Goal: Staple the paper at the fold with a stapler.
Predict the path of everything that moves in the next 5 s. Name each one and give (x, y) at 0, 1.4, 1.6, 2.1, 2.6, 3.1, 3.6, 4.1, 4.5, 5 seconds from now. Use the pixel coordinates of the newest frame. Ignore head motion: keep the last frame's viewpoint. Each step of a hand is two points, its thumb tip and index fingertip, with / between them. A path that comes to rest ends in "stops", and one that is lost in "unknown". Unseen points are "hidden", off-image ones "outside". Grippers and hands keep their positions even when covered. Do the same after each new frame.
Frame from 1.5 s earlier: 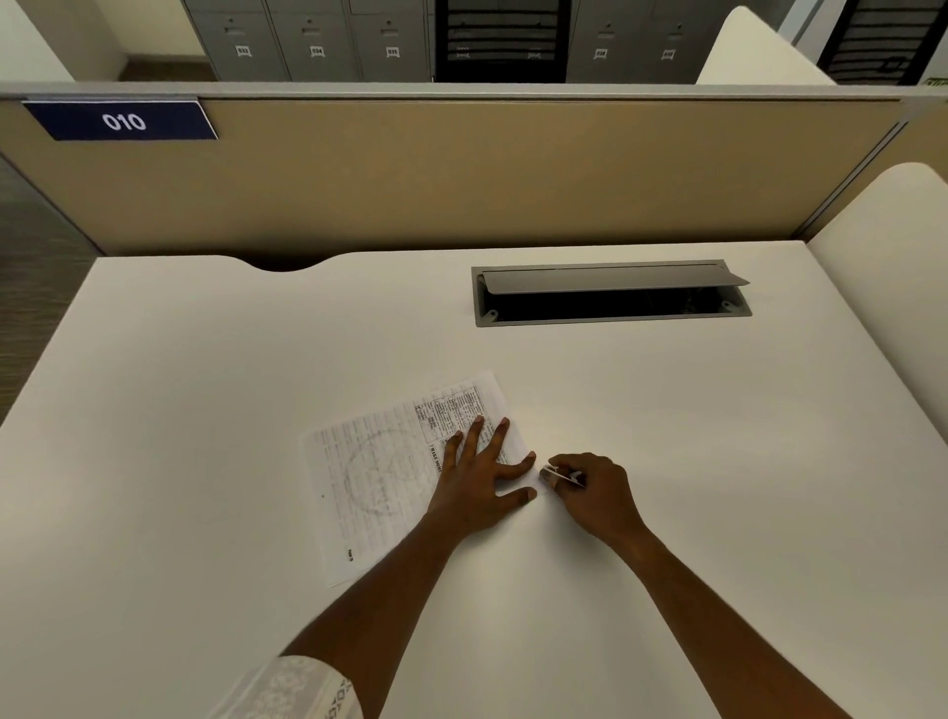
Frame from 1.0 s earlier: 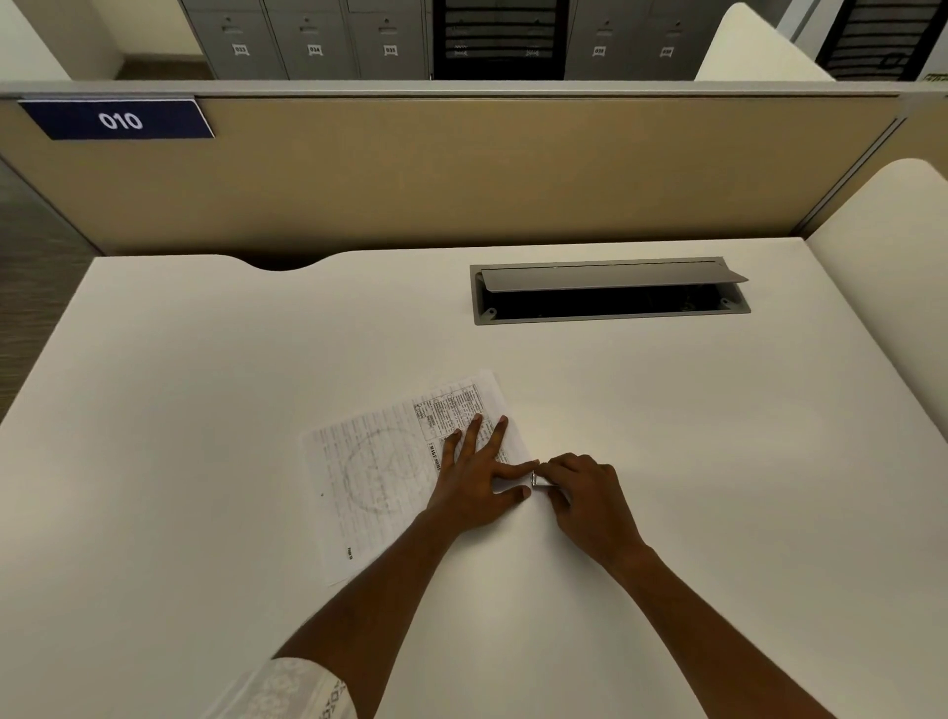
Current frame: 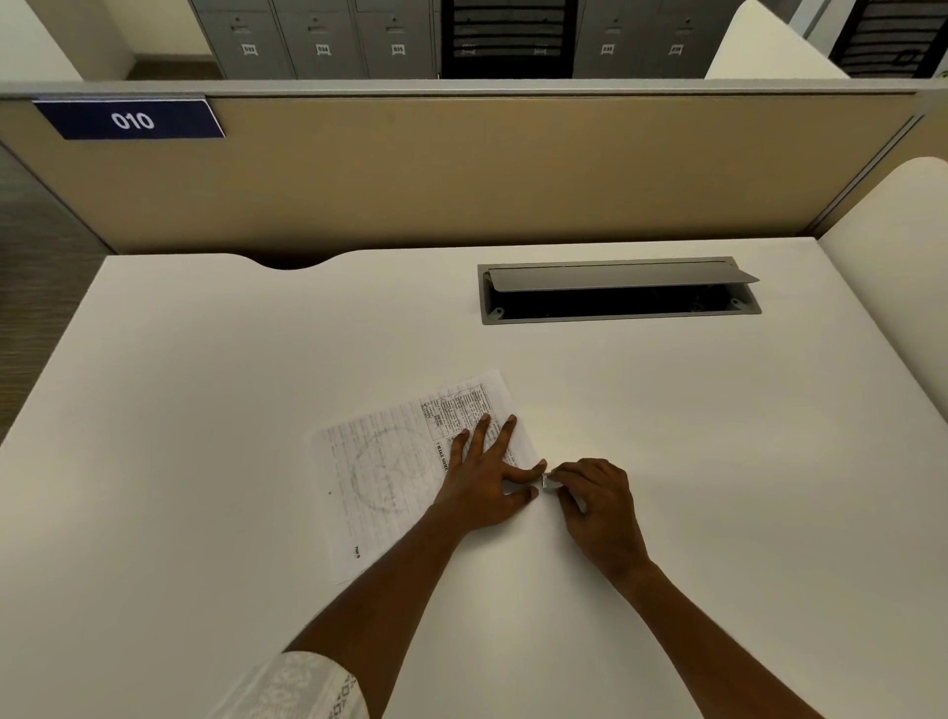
small silver stapler: (555, 483) (561, 476) (561, 478) (571, 486) (559, 483) (554, 485) (554, 481) (575, 468) (590, 424) (592, 413)
left hand: (535, 484)/(542, 465) (537, 484)/(533, 439) (537, 484)/(533, 438) (536, 485)/(532, 438) (530, 484)/(536, 451) (533, 486)/(539, 456) (535, 488)/(540, 457) (532, 486)/(539, 456) (531, 484)/(536, 450) (531, 485)/(531, 436)
right hand: (565, 489)/(553, 478) (546, 475)/(547, 466) (544, 470)/(548, 464) (551, 469)/(553, 463) (562, 488)/(550, 470) (558, 489)/(543, 482) (564, 493)/(551, 473) (581, 473)/(569, 456) (593, 405)/(593, 380) (606, 417)/(615, 419)

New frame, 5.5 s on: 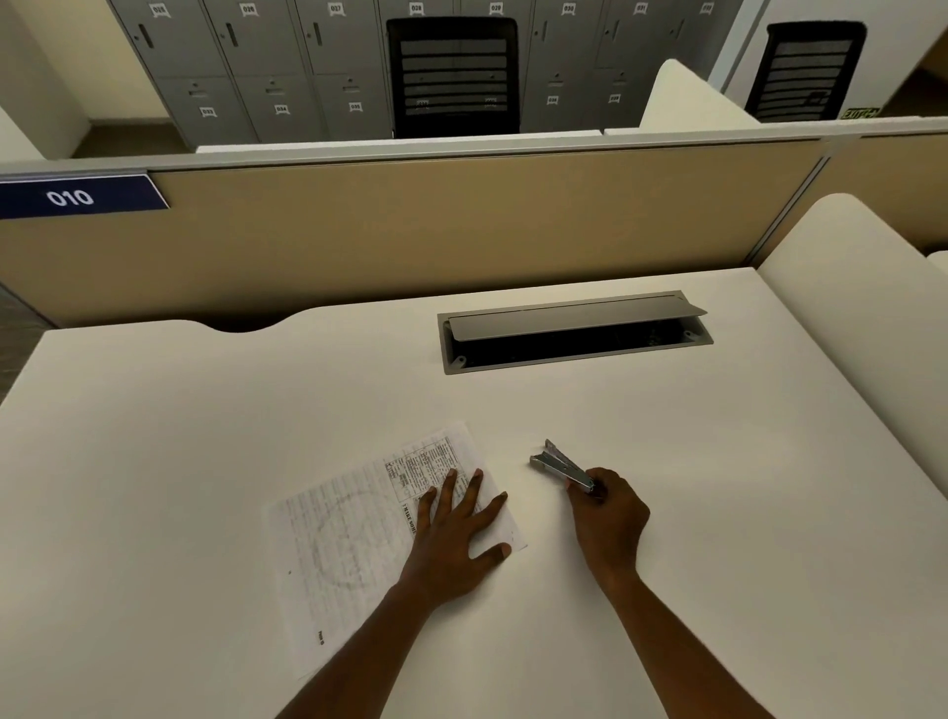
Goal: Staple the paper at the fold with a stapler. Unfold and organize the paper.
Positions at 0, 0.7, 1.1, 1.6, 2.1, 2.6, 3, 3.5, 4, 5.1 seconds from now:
printed white paper sheets: (388, 546) (390, 544) (389, 541) (389, 542) (390, 538) (385, 540) (374, 558) (433, 499) (399, 592) (374, 657)
small silver stapler: (564, 467) (548, 436) stops
left hand: (506, 542)/(502, 489) (506, 542)/(501, 489) (505, 535)/(498, 481) (476, 521)/(466, 475) (485, 558)/(476, 508) (500, 549)/(494, 510) (474, 513)/(477, 491) (404, 450)/(400, 420) (314, 427)/(343, 416) (320, 492)/(361, 459)
right hand: (576, 484)/(578, 484) (547, 452)/(559, 459) (552, 493)/(565, 477) (531, 545)/(529, 526) (515, 548)/(521, 531) (507, 527)/(513, 515) (507, 495)/(502, 485) (456, 435)/(451, 401) (402, 423)/(402, 393) (379, 467)/(377, 451)

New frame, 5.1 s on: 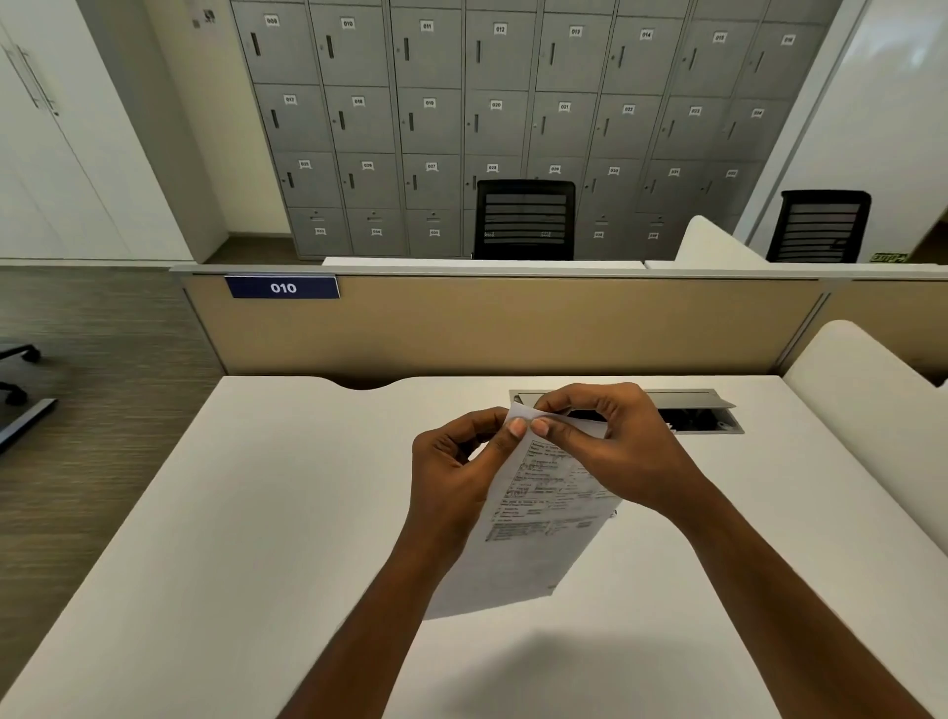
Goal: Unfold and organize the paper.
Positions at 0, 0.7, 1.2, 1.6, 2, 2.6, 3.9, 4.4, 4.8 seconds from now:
printed white paper sheets: (529, 516) (512, 538) (539, 524) (533, 548) (525, 532) (499, 507) (492, 516) (508, 510) (521, 501)

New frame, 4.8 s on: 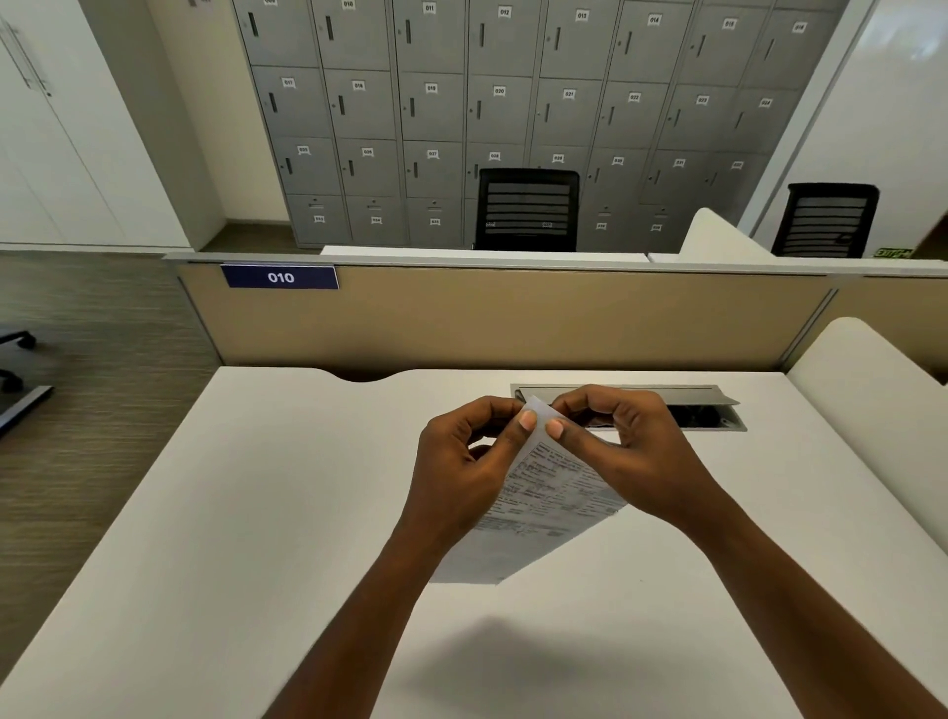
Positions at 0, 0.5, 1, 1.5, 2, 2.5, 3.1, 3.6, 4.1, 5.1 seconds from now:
printed white paper sheets: (526, 504) (537, 541) (533, 520) (532, 523) (542, 523) (540, 543) (538, 516) (528, 503) (526, 512) (539, 514)
left hand: (522, 415)/(533, 415) (530, 418)/(541, 418) (532, 418)/(544, 420) (535, 421)/(546, 421) (537, 422)/(546, 422) (540, 422)/(553, 417) (542, 419)/(550, 418) (537, 417)/(542, 406) (537, 410)/(544, 408) (554, 414)/(558, 408)
right hand: (549, 421)/(544, 426) (553, 416)/(549, 427) (554, 420)/(552, 431) (556, 421)/(556, 433) (559, 422)/(556, 431) (568, 416)/(558, 429) (566, 410)/(562, 405) (565, 411)/(570, 407) (559, 426)/(565, 407) (567, 421)/(570, 403)

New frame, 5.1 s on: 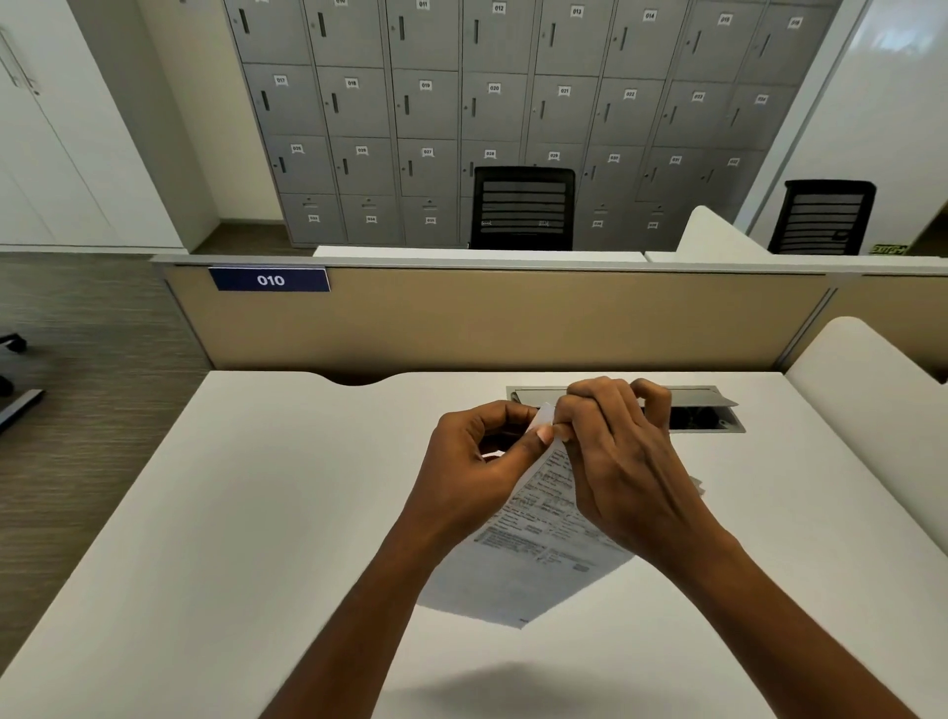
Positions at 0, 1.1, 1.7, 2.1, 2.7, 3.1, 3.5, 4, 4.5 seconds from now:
printed white paper sheets: (533, 531) (515, 524) (527, 539) (533, 499) (499, 490) (460, 507) (447, 488) (351, 478) (150, 472)
left hand: (548, 426)/(553, 418) (538, 414)/(544, 415) (554, 434)/(554, 416) (542, 428)/(545, 404) (485, 421)/(486, 408) (436, 439)/(439, 419) (423, 451)/(425, 421) (319, 442)/(329, 418) (137, 434)/(164, 419)
right hand: (562, 433)/(564, 414) (553, 430)/(565, 407) (559, 421)/(571, 408) (561, 416)/(563, 429) (523, 433)/(525, 431) (468, 431)/(479, 427) (451, 418)/(457, 410) (341, 405)/(350, 398) (154, 399)/(174, 394)

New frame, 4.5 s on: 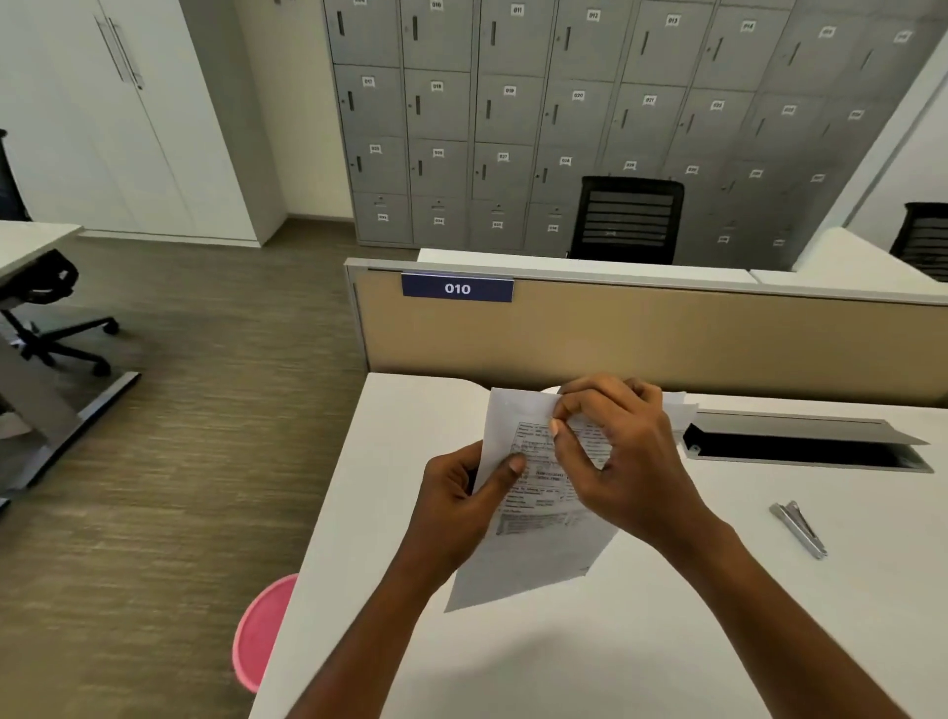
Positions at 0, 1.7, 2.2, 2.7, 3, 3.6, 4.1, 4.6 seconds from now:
printed white paper sheets: (542, 500) hidden hidden (383, 490) (433, 460) (602, 471) (663, 483) (741, 477)
right hand: (554, 426)/(558, 421) (163, 459)/(183, 460) (162, 458)/(170, 458) (225, 332)/(234, 341) (486, 307)/(495, 296) (654, 444)/(641, 420) (716, 455)/(708, 428) (796, 451)/(790, 425)

